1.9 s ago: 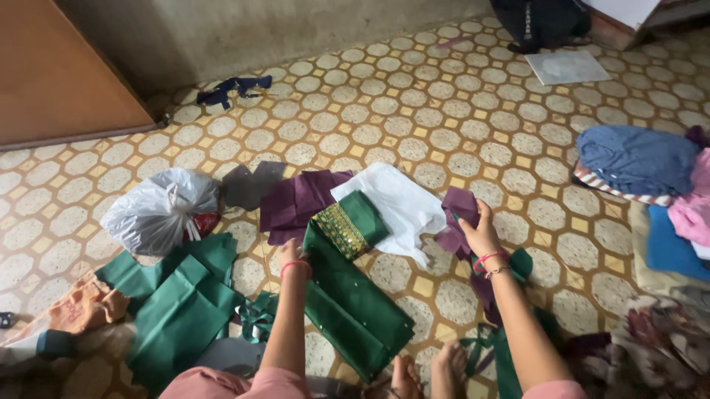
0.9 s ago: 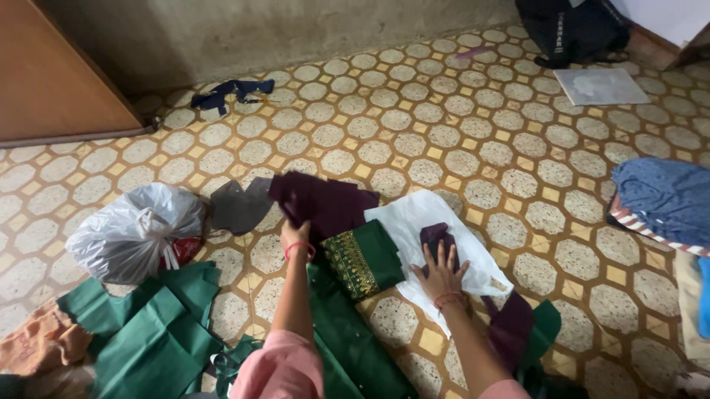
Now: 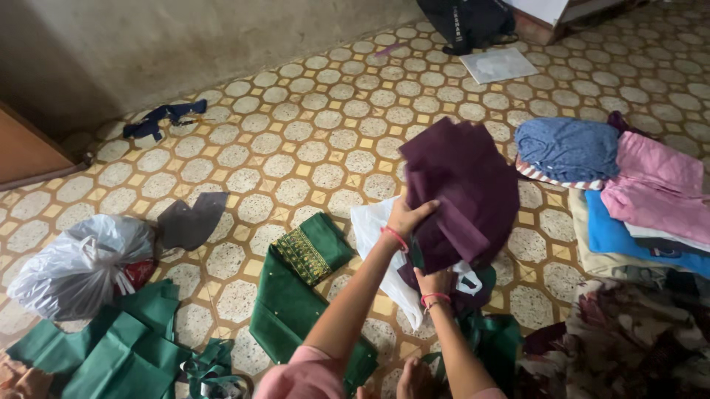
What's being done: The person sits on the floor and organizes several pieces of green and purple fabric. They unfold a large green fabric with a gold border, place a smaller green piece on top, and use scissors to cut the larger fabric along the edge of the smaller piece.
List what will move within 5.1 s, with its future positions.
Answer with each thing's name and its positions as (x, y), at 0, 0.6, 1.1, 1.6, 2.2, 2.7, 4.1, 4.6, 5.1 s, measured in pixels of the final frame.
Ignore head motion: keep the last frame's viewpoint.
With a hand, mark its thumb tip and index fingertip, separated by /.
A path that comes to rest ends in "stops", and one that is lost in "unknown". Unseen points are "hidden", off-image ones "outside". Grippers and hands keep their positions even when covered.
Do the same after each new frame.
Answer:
large green fabric with gold border: (294, 305) (294, 305) (294, 305) (294, 305) (294, 305) (298, 303) (338, 303) (314, 235) (289, 271)
stack of purple fabric pieces: (460, 194) (398, 232) (398, 228) (398, 228) (402, 222) (526, 240) (558, 379) stops
flat white plastic bag: (388, 249) (388, 249) (388, 249) (388, 249) (436, 260) (522, 259) (508, 347) stops
purple fabric scrap: (472, 294) (472, 294) (436, 299) (432, 285) (444, 289) (549, 314) (546, 329) stops
small green fabric scrap: (417, 257) (423, 299) (416, 291) (446, 347) hidden hidden hidden hidden hidden
left hand: (433, 205)/(430, 195) (381, 251)/(367, 251) (417, 276)/(410, 288) (456, 357)/(453, 360) (436, 359)/(439, 360) (357, 307)/(356, 301) (365, 365)/(361, 338) (257, 187)/(254, 169) (294, 305)/(280, 297)
right hand: (412, 262)/(436, 253) (432, 266)/(437, 266) (418, 261)/(423, 268) (428, 255)/(436, 252) (356, 255)/(371, 229) (470, 245)/(489, 230) (404, 279)/(414, 289) (437, 243)/(433, 246) (338, 351)/(339, 347)

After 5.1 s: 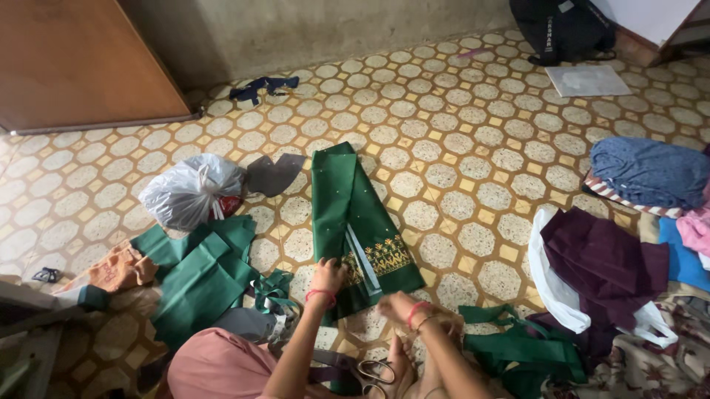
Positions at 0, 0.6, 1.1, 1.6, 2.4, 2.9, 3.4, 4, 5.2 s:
large green fabric with gold border: (353, 227) (353, 229) (348, 238) (355, 241) (384, 212) (427, 222) (415, 216) (391, 91) (375, 201)
left hand: (347, 263)/(335, 254) (373, 295)/(369, 286) (375, 288)/(353, 280) (348, 245)/(351, 250) (416, 273)/(427, 220) (339, 255)/(313, 221) (280, 192)/(280, 185) (154, 133)/(167, 133) (216, 279)/(219, 278)
right hand: (377, 311)/(378, 309) (390, 283)/(393, 275) (392, 279)/(399, 283) (421, 250)/(424, 255) (547, 216)/(537, 203) (617, 231)/(596, 207) (701, 178)/(683, 154) outside/(701, 103) (566, 271)/(566, 271)

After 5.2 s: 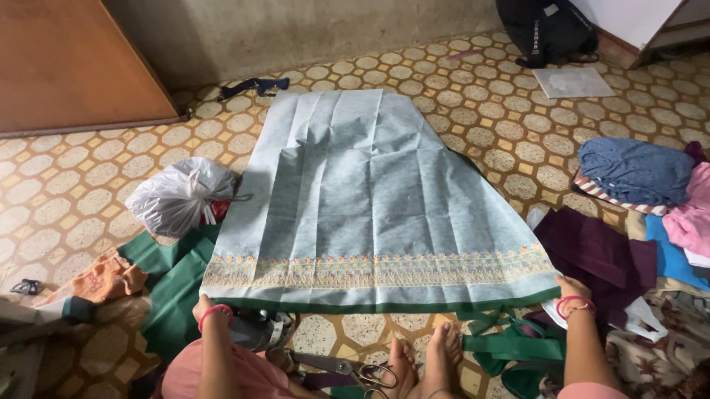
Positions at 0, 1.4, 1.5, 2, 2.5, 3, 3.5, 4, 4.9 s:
large green fabric with gold border: (366, 205) (364, 197) (364, 198) (366, 196) (398, 218) (386, 222) (401, 242) (386, 245) (347, 163)
left hand: (204, 290)/(207, 288) (380, 252)/(372, 224) (380, 250)/(364, 224) (374, 244)/(366, 216) (336, 216)/(337, 213) (366, 237)/(373, 215) (318, 218)/(315, 216) (293, 220)/(297, 208) (197, 176)/(195, 165)
right hand: (554, 270)/(555, 270) (395, 243)/(394, 235) (392, 244)/(392, 236) (399, 243)/(399, 233) (533, 254)/(523, 241) (362, 273)/(392, 230) (475, 246)/(471, 229) (429, 312)/(434, 288) (417, 222)/(403, 212)

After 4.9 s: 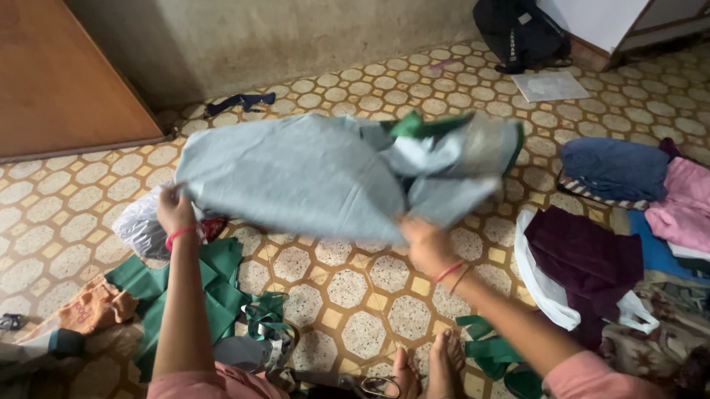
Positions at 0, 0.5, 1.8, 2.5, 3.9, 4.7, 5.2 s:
large green fabric with gold border: (338, 177) (336, 217) (352, 230) (347, 211) (347, 218) (356, 228) (342, 192)
left hand: (186, 199)/(183, 187) (287, 260)/(282, 245) (334, 347)/(325, 320) (377, 243)/(381, 233) (336, 246)/(328, 233) (396, 206)/(402, 188) (275, 97)/(281, 86)
right hand: (414, 233)/(399, 224) (421, 261)/(424, 252) (541, 235)/(551, 229) (405, 202)/(404, 200) (434, 226)/(430, 216) (425, 202)/(416, 201) (452, 239)/(460, 228)

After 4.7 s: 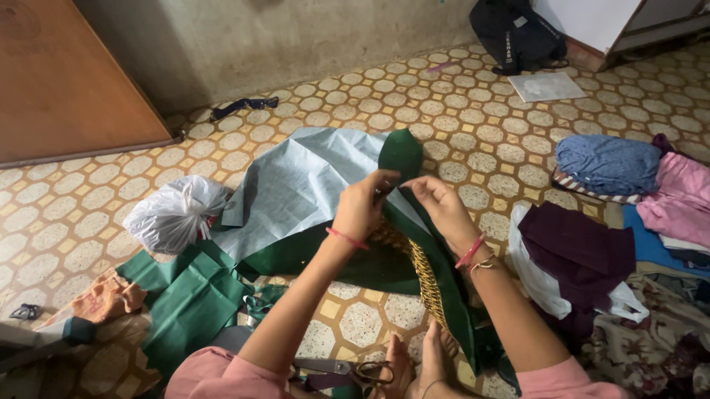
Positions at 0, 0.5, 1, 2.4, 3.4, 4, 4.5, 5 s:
large green fabric with gold border: (349, 216) (338, 184) (278, 87) (400, 106) (371, 185) (376, 202) (376, 205) (373, 209)
left hand: (386, 194)/(391, 176) (275, 94)/(280, 83) (133, 56)/(131, 47) (215, 156)/(220, 160) (302, 268)/(292, 266) (306, 240)/(299, 244) (301, 246)/(297, 250) (313, 279)/(301, 279)
right hand: (413, 190)/(406, 190) (443, 229)/(451, 219) unknown

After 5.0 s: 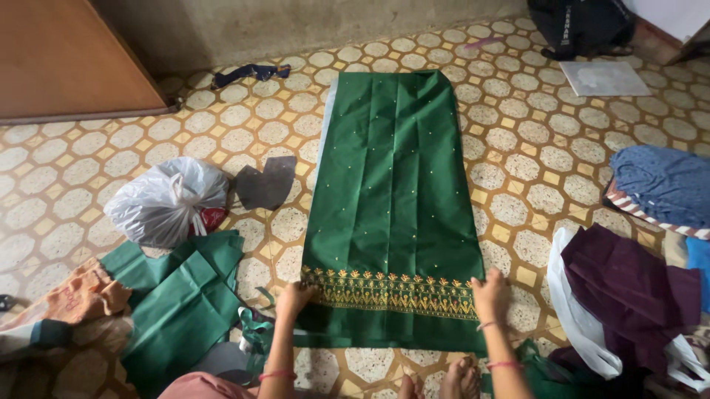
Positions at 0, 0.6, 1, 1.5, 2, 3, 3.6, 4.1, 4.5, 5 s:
left hand: (317, 283)/(304, 280) (309, 278)/(314, 271) (300, 296)/(307, 279) (307, 296)/(303, 269) (302, 286)/(304, 271) (297, 294)/(286, 278) (332, 286)/(316, 265) (410, 256)/(408, 233) (313, 235)/(294, 220) (281, 255)/(264, 234)
right hand: (466, 273)/(485, 267) (349, 294)/(335, 271) (342, 306)/(322, 292) (345, 304)/(330, 291) (334, 316)/(322, 309) (385, 309)/(392, 311) (442, 282)/(463, 271) (424, 250)/(436, 235) (422, 251)/(435, 237) (440, 246)/(453, 237)

